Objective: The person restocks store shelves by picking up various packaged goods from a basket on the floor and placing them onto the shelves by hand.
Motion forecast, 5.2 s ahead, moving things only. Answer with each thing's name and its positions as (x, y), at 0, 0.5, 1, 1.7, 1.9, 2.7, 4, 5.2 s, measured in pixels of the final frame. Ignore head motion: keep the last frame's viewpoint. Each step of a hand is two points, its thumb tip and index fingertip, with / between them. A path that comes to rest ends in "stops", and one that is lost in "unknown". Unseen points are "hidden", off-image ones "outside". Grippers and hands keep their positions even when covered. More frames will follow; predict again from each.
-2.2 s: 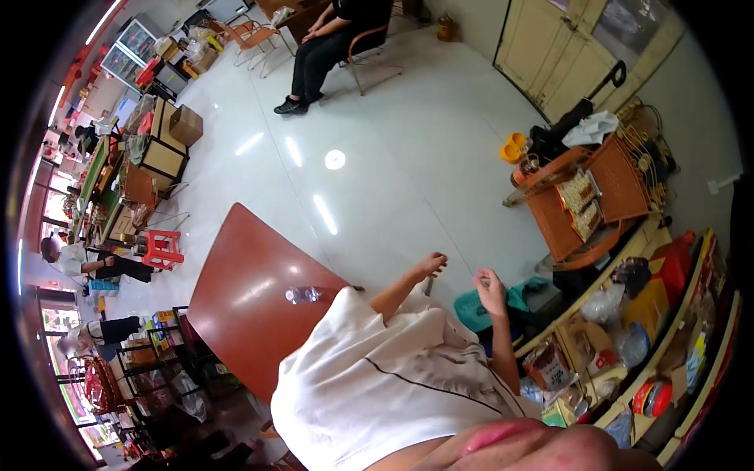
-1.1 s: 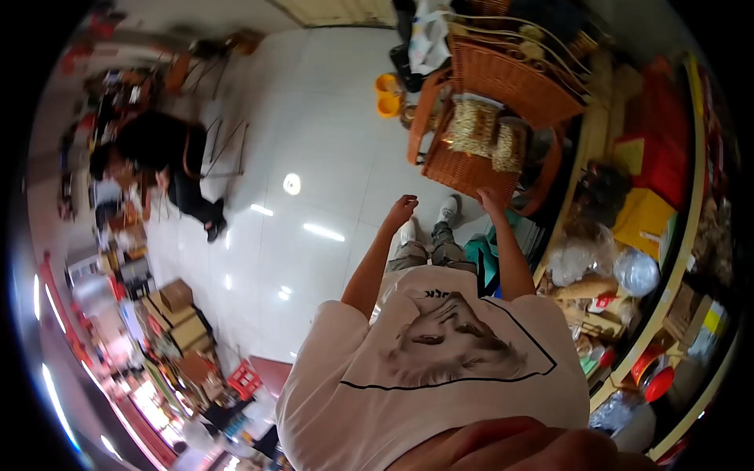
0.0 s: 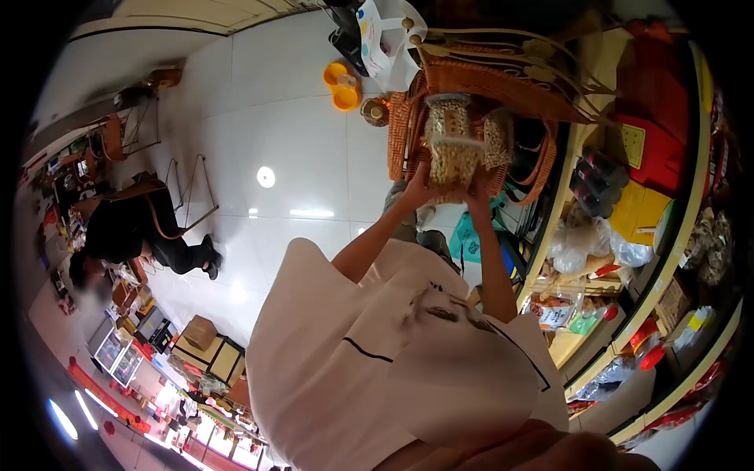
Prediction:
clear bag of pale lotus seeds: (454, 162) (483, 284) (407, 385) (442, 400) (467, 408) (533, 443) hidden hidden
left hand: (448, 188)/(439, 163) (470, 308)/(488, 289) (403, 390)/(414, 387) (439, 402)/(447, 398) (463, 411)/(474, 405) (521, 441)/(539, 440) (415, 373)/(411, 364) (416, 229)/(412, 219)
right hand: (460, 184)/(469, 169) (464, 305)/(480, 297) (397, 398)/(402, 393) (435, 410)/(436, 404) (460, 418)/(461, 412) (528, 446)/(529, 442) (424, 397)/(425, 388) (476, 229)/(474, 228)

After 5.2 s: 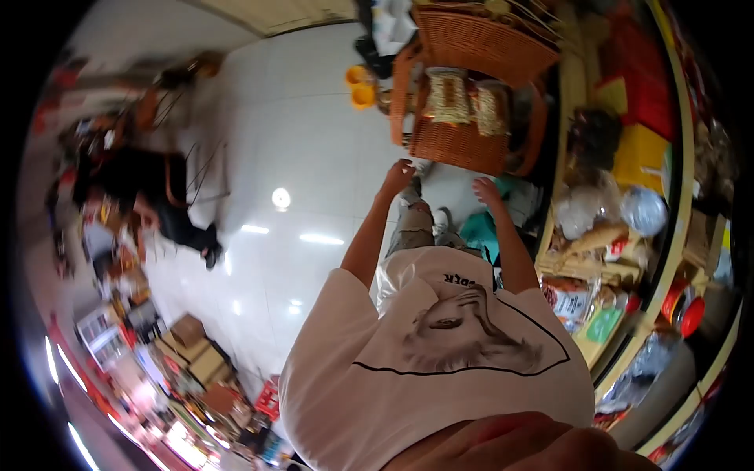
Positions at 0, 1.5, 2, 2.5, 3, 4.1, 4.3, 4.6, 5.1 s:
clear bag of pale lotus seeds: (448, 97) (464, 268) (371, 357) (420, 375) (473, 416) (557, 460) (552, 458) (552, 458) hidden
left hand: (413, 168)/(409, 161) (453, 271)/(469, 262) (371, 361)/(379, 361) (427, 384)/(432, 381) (473, 425)/(483, 421) (538, 461)/(548, 461) (524, 417)/(532, 411) (467, 366)/(466, 354) (363, 339)/(356, 332)
right hand: (476, 179)/(473, 182) (429, 278)/(438, 281) (352, 358)/(359, 355) (403, 383)/(408, 377) (458, 424)/(461, 421) (546, 468)/outside (550, 452)/(553, 453) (501, 408)/(509, 402) (436, 323)/(443, 310)

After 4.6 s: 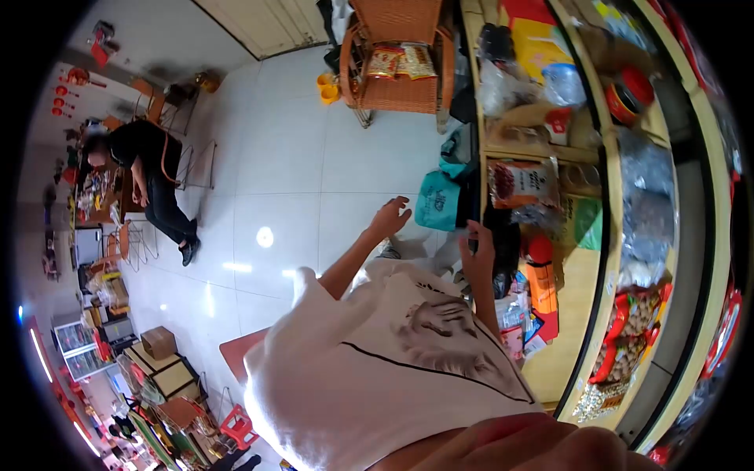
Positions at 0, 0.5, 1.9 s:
left hand: (411, 215)/(408, 203) (305, 236)/(300, 237) (409, 56)/(401, 57)
right hand: (466, 238)/(474, 225) (372, 181)/(380, 176) (413, 50)/(418, 53)

